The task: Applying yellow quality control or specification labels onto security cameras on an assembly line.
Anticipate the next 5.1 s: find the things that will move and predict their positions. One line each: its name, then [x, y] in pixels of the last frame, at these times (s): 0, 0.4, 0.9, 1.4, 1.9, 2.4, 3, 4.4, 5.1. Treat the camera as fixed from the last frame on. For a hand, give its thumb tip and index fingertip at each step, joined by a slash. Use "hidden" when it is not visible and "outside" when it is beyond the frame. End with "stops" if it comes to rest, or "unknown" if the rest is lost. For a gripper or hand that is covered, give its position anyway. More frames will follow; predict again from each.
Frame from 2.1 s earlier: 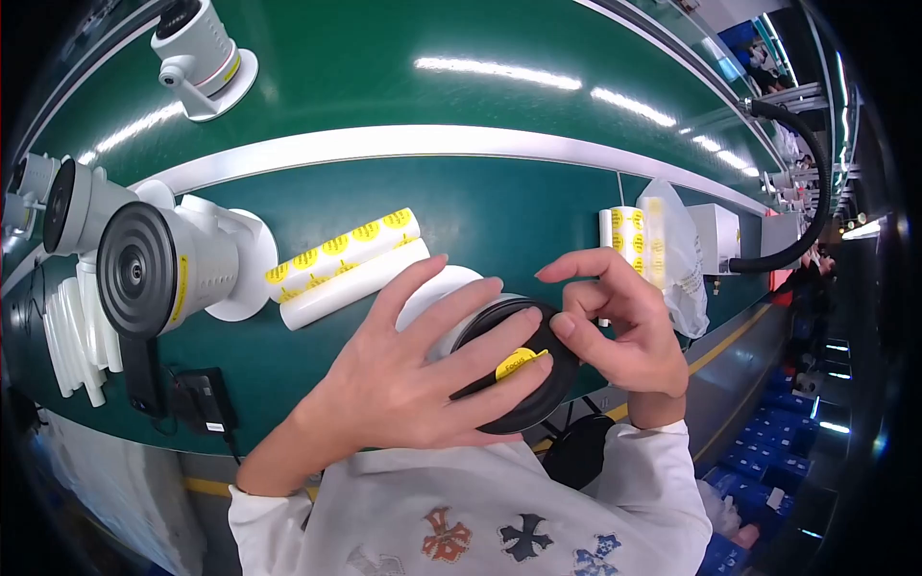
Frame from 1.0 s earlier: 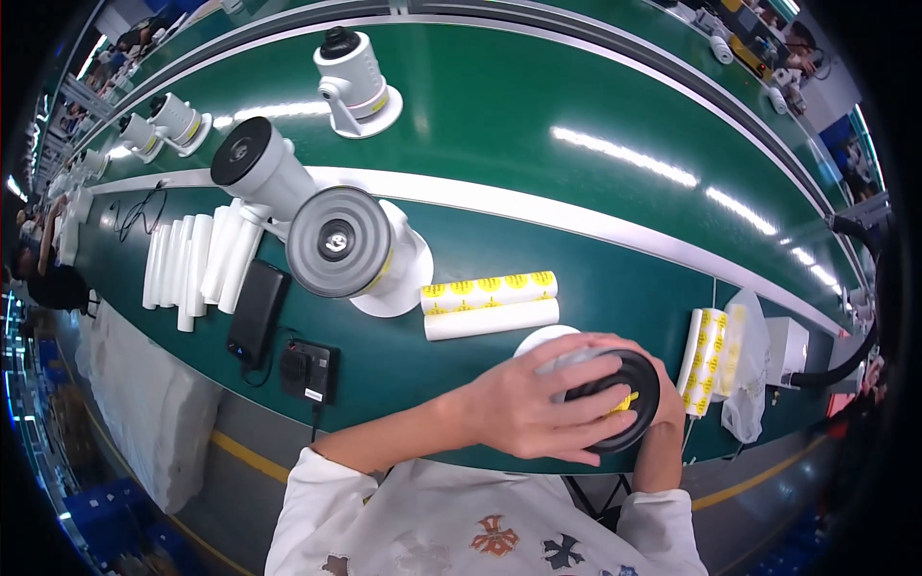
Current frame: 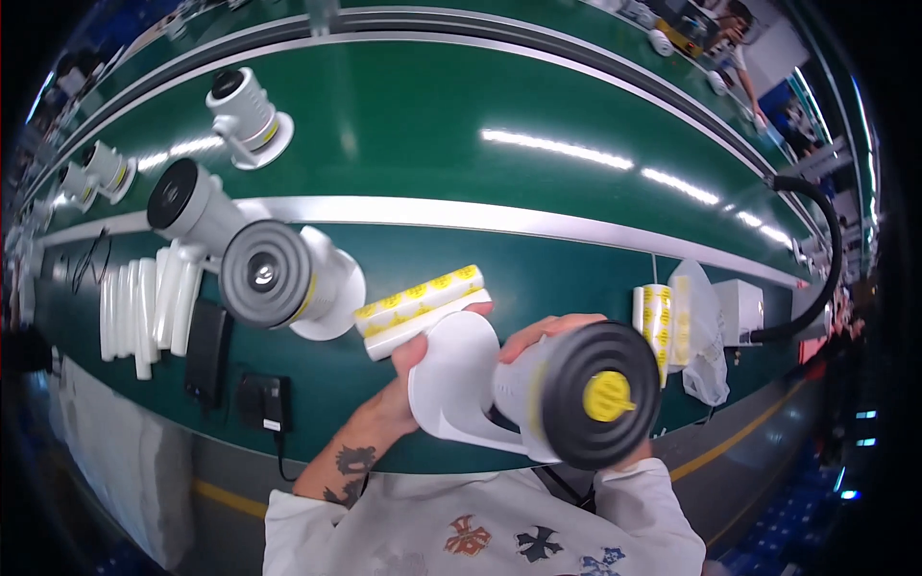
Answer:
white security camera with black face: [536, 392] [503, 390] [514, 358] [496, 345] [570, 165] [541, 121] [513, 117] [453, 111] [453, 111]
white security camera with black face: [291, 278] [291, 278] [291, 278] [291, 278] [291, 278] [291, 278] [291, 278] [479, 309] [479, 317]
rolled sheet of yellow labels: [422, 310] [422, 310] [422, 310] [422, 310] [422, 310] [422, 310] [422, 310] [511, 426] [454, 413]
round yellow label: [608, 395] [485, 381] hidden hidden hidden hidden hidden hidden hidden
left hand: [415, 324]/[483, 306] [478, 338]/[488, 310] [419, 321]/[453, 297] [399, 307]/[475, 313] [449, 394]/[460, 342] [352, 390]/[356, 372] [365, 384]/[368, 371] [499, 342]/[449, 270] [435, 422]/[436, 397]
right hand: [552, 409]/[546, 325] [516, 437]/[555, 370] [561, 388]/[552, 308] [560, 343]/[551, 293] [567, 142]/[583, 100] [529, 101]/[575, 84] [506, 95]/[545, 84] [525, 440]/[548, 390] [486, 443]/[477, 398]

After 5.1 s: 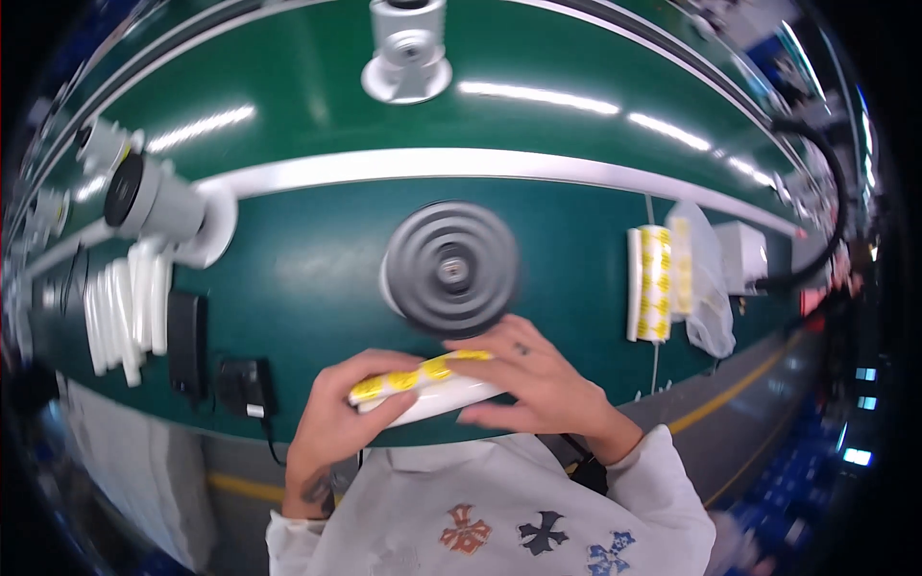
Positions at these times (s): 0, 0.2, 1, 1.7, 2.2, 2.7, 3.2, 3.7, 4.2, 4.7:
white security camera with black face: [448, 271] [448, 271] [448, 271] [440, 283] [446, 285] [443, 286] [438, 283] [443, 285] [437, 286] [482, 249]
rolled sheet of yellow labels: [429, 386] [429, 392] [427, 393] [415, 366] stops
round yellow label: hidden hidden [478, 393] [465, 278] [467, 285] [465, 285] [459, 285] [448, 279] [451, 285] [456, 283]
left hand: [411, 397]/[410, 369] [416, 392]/[418, 364] [420, 369]/[402, 354] [399, 361]/[385, 330] [426, 351]/[418, 314] [424, 346]/[427, 315] [460, 361]/[446, 305] [489, 356]/[469, 283] [466, 352]/[459, 296] [373, 381]/[333, 224]
right hand: [469, 416]/[453, 367] [468, 382]/[456, 355] [508, 406]/[512, 396] [478, 262]/[498, 262] [493, 275]/[507, 273] [494, 275]/[505, 273] [492, 284]/[489, 252] [489, 258]/[480, 213] [487, 303]/[482, 197] [612, 301]/[567, 183]

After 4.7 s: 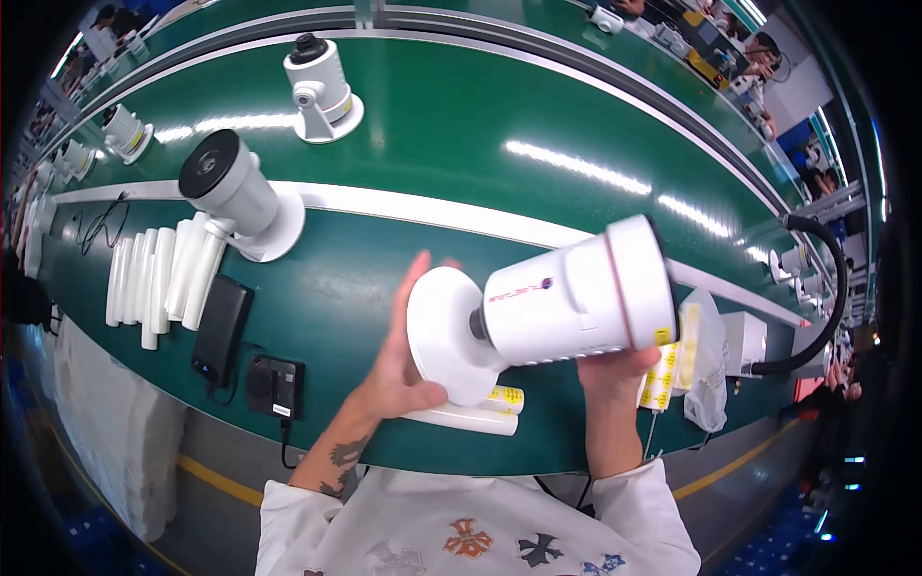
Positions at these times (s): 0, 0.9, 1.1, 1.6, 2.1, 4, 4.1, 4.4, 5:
white security camera with black face: [547, 305] [521, 358] [535, 378] [519, 309] [480, 280] [498, 154] stops
white security camera with black face: [239, 193] [239, 193] [239, 193] [239, 193] [239, 193] [544, 277] [550, 295] [537, 293] [537, 293]
rolled sheet of yellow labels: [468, 410] [468, 410] [468, 410] [468, 410] [468, 410] [485, 443] [490, 433] [476, 423] [484, 419]
round yellow label: [521, 329] [525, 327] [502, 369] hidden hidden hidden hidden hidden hidden
left hand: [448, 393]/[423, 254] [445, 303]/[513, 353] [472, 304]/[517, 362] [416, 269]/[484, 289] [367, 252]/[435, 243] [560, 332]/[527, 213] [551, 353]/[536, 234] [468, 379]/[455, 313] [475, 392]/[471, 371]
right hand: [645, 362]/[619, 265] [554, 410]/[546, 309] [534, 426]/[573, 349] [583, 320]/[572, 224] [524, 287]/[534, 218] [522, 442]/[506, 416] [525, 431]/[507, 404] [525, 424]/[514, 392] [531, 407]/[534, 401]

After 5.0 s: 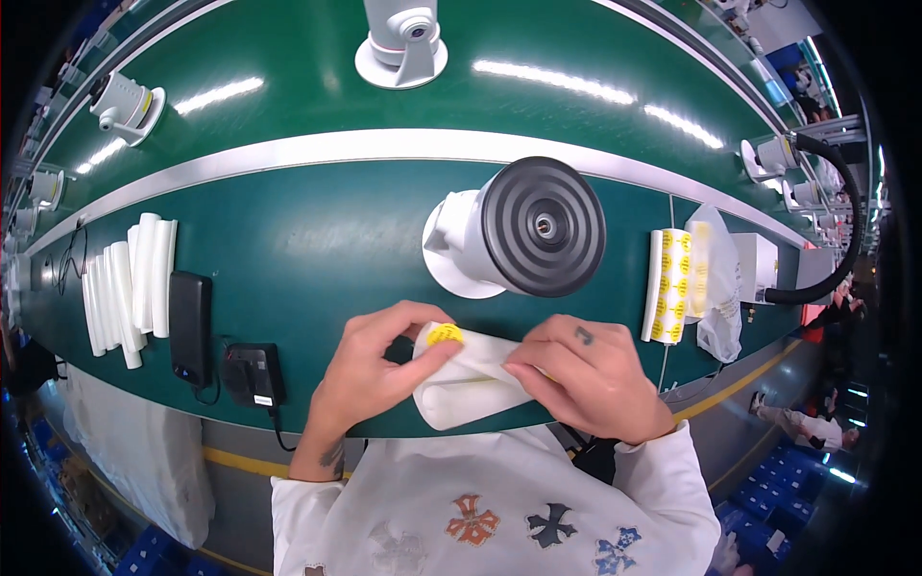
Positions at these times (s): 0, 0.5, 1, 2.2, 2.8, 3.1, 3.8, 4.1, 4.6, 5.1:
white security camera with black face: [511, 230] [511, 230] [519, 226] [521, 226] [541, 227] [521, 224] [534, 230] [522, 249] [554, 289] [556, 277]
rolled sheet of yellow labels: [475, 374] [488, 356] stops
round yellow label: hidden [543, 241] [549, 239] [543, 241] [551, 238] [516, 242] [528, 235] [523, 248] [655, 289] [666, 265]
left hand: [459, 350]/[450, 326] [423, 315]/[410, 268] [498, 324]/[496, 265] [521, 326]/[530, 265] [547, 308]/[555, 254] [525, 295]/[528, 227] [535, 296]/[528, 243] [530, 324]/[539, 266] [398, 325]/[426, 186] [396, 349]/[414, 197]
right hand: [524, 364]/[526, 357] [562, 234]/[578, 239] [567, 226]/[584, 235] [565, 231]/[584, 235] [570, 198]/[567, 170] [542, 197]/[532, 170] [540, 299]/[531, 166] [504, 313]/[500, 192] [555, 392]/[566, 215] [651, 388]/[606, 181]

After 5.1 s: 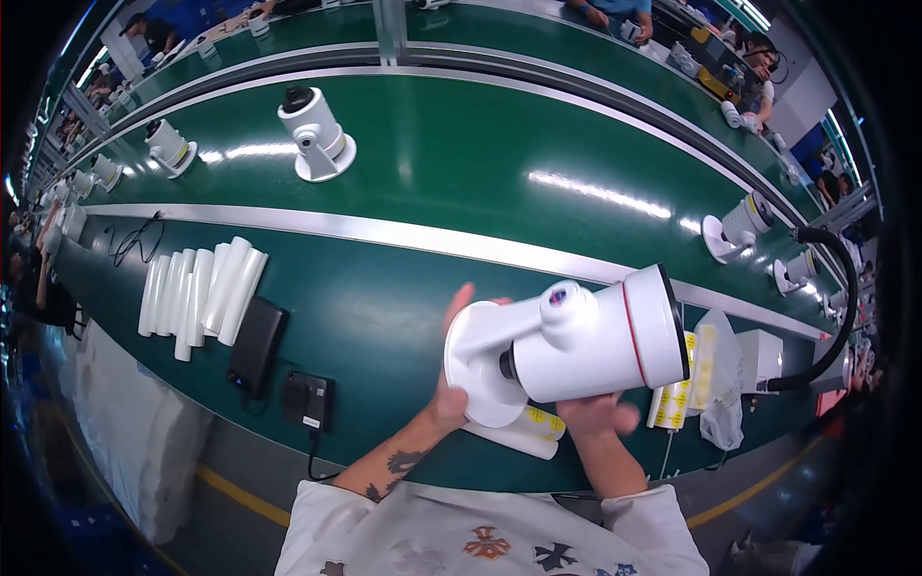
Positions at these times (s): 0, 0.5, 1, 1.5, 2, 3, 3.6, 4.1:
white security camera with black face: [569, 343] [576, 369] [575, 366] [556, 403] [541, 231] [462, 151] stops
white security camera with black face: [738, 228] [738, 228] [738, 228] [738, 228] [738, 228] [694, 202] [505, 427] [506, 430]
rolled sheet of yellow labels: [519, 431] [519, 431] [519, 431] [519, 431] [519, 431] [501, 321] [521, 308] [535, 355]
round yellow label: [655, 347] [663, 327] [663, 324] hidden hidden hidden hidden hidden
left hand: [452, 388]/[475, 288] [462, 347]/[529, 348] [449, 350]/[509, 330] [503, 407]/[514, 328] [448, 301]/[426, 253] [473, 318]/[466, 288] [487, 296]/[468, 248] [539, 331]/[506, 314]
right hand: [637, 434]/[616, 287] [679, 430]/[586, 294] [677, 405]/[574, 324] [536, 409]/[554, 407] [555, 215]/[577, 166] [699, 188]/[748, 171] [535, 494]/[535, 411] [562, 458]/[578, 391]

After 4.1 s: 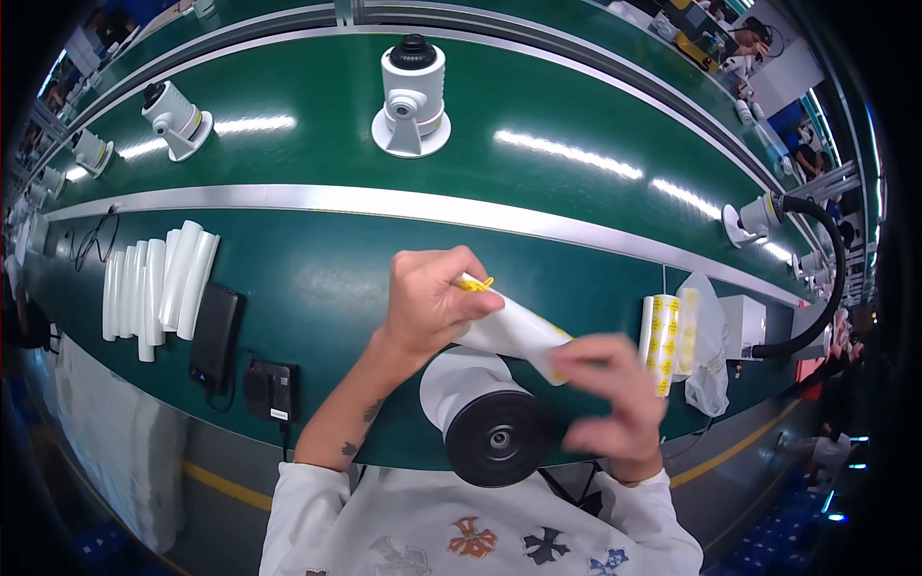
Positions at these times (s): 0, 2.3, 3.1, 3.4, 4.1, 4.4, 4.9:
white security camera with black face: [484, 413] [478, 415] [484, 415] [486, 417] [483, 415] [525, 386] [550, 428]
rolled sheet of yellow labels: [511, 328] [464, 303] stops
round yellow label: hidden [512, 443] [513, 441] [524, 437] [505, 439] [628, 367] [667, 425]
left hand: [514, 302]/[475, 282] [472, 503]/[487, 464] [491, 489]/[499, 452] [504, 493]/[512, 450] [490, 493]/[481, 448] [438, 472]/[411, 343] [421, 420]/[501, 354]
right hand: [547, 440]/[561, 368] [532, 437]/[546, 432] [534, 436]/[546, 417] [543, 408]/[547, 362] [509, 445]/[494, 352] [575, 437]/[554, 320] [606, 503]/[597, 359]

